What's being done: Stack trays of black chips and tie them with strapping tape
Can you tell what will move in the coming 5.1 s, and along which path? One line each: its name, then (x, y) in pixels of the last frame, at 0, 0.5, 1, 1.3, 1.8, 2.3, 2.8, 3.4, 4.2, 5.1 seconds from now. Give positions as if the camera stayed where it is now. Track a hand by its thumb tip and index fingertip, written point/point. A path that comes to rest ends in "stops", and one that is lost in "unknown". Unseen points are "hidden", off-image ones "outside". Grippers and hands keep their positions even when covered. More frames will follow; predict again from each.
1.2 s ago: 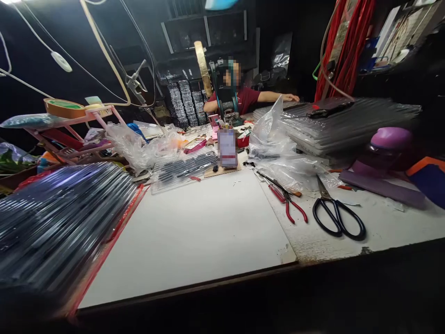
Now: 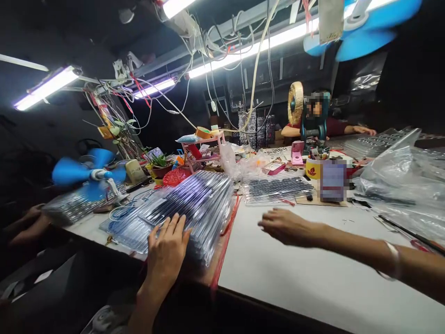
clear tray of black chips: (186, 202) (182, 202) (279, 282) (296, 263) (305, 267) (316, 270) (317, 254) stops
clear ribbed plastic tray lid: (186, 199) (181, 199) (276, 277) (293, 259) (303, 265) (314, 267) (300, 213) (208, 184) (215, 200) hidden
small white paper label: hidden hidden hidden hidden hidden hidden (289, 240) (279, 245) (279, 243) (276, 242)
right hand: (265, 230)/(265, 236) (228, 188)/(232, 191) (383, 285)/(363, 275) (367, 268)/(375, 275) (374, 280)/(363, 259) (390, 276)/(377, 255) (411, 250)/(398, 225) (288, 249)/(287, 251) (285, 244)/(288, 246) (285, 248)/(290, 251)

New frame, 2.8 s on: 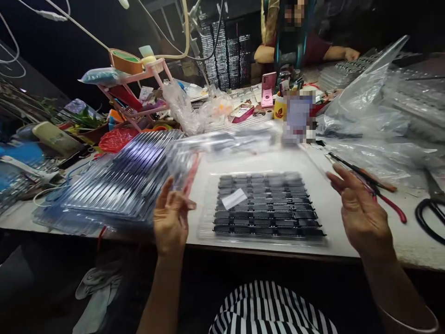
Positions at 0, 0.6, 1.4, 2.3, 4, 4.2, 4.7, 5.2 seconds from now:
clear ribbed plastic tray lid: (250, 167) (123, 150) (144, 170) hidden (141, 166) stops
small red-handled screwdriver: (356, 182) (356, 182) (356, 182) (356, 182) hidden (359, 170) (313, 153) (317, 154)
left hand: (184, 195)/(172, 179) (135, 195)/(107, 181) (159, 213)/(148, 195) unknown
right hand: (342, 191)/(339, 168) (238, 203)/(238, 203) (237, 198)/(240, 199) (236, 203)/(241, 203) (351, 173)/(351, 176) (347, 168)/(350, 176) (310, 150)/(319, 157) (315, 161)/(315, 165)

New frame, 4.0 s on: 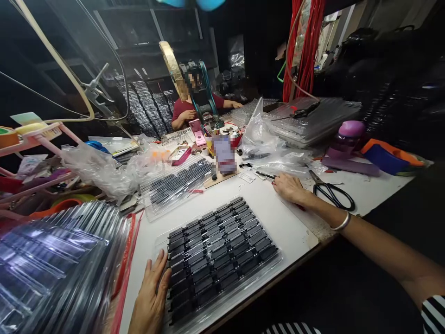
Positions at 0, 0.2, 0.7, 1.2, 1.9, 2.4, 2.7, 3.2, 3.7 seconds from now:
small red-handled screwdriver: hidden (277, 181) (247, 177) stops
left hand: (170, 272)/(167, 253) (171, 272)/(167, 253) (165, 270)/(166, 254) (170, 251)/(174, 248) (170, 252)/(172, 249) (166, 255)/(171, 247) (169, 259)/(174, 246) (184, 297)/(170, 268) (195, 309)/(164, 282)
right hand: (275, 184)/(277, 186) (270, 182)/(276, 187) (244, 176)/(252, 179) (249, 186)/(251, 188) (248, 190)/(249, 194) (264, 233)/(263, 234) (267, 235)/(267, 236) (279, 234)/(264, 238) (281, 248)/(264, 240)

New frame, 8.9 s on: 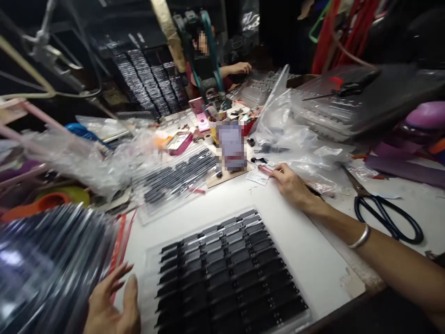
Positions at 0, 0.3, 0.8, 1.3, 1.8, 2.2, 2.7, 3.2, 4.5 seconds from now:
clear tray of black chips: (224, 278) (224, 278) (234, 317) outside outside outside outside outside (217, 296)
right hand: (275, 177)/(265, 174) (278, 185)/(272, 177) (322, 319)/(311, 290) (329, 326)/(308, 285) (310, 286)/(302, 262) (288, 264)/(272, 259) (277, 276)/(276, 265) (280, 256)/(268, 259) (271, 258)/(258, 240)

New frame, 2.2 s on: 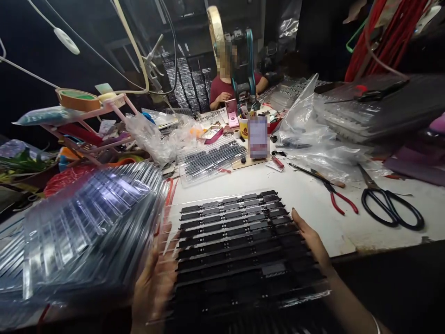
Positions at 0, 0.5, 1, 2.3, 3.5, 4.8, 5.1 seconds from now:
clear tray of black chips: (233, 260) (242, 258) (233, 257) (235, 237) (236, 239) (232, 232) (230, 232)
left hand: (159, 246)/(168, 225) (168, 247)/(174, 228) (171, 249)/(174, 228) (166, 242)/(169, 224) (169, 237)/(174, 224) (173, 244)/(172, 226) (174, 244)/(173, 226)
right hand: (291, 211)/(280, 210) (282, 223)/(283, 215) (287, 208)/(278, 206) (279, 213)/(271, 204) (279, 219)/(276, 204) (277, 216)/(266, 209) (277, 216)/(266, 206)

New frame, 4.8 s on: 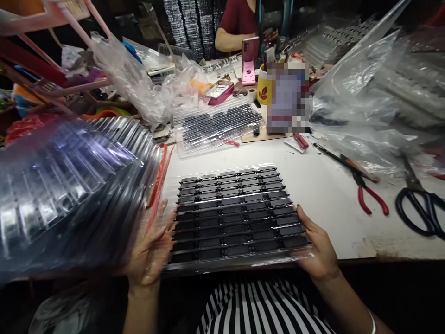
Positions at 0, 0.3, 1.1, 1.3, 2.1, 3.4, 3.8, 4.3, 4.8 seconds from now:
left hand: (164, 225)/(162, 203) (165, 224)/(164, 202) (162, 223)/(167, 203) (154, 222)/(168, 204) (163, 233)/(168, 211) (166, 233)/(169, 209) (166, 232)/(171, 210) (143, 239)/(159, 213) (161, 246)/(161, 214)
right hand: (291, 208)/(281, 199) (291, 208)/(280, 195) (301, 217)/(288, 205) (298, 219)/(289, 204) (295, 214)/(287, 206) (296, 211)/(289, 204) (296, 212)/(289, 204) (300, 220)/(287, 207) (296, 219)/(286, 207)

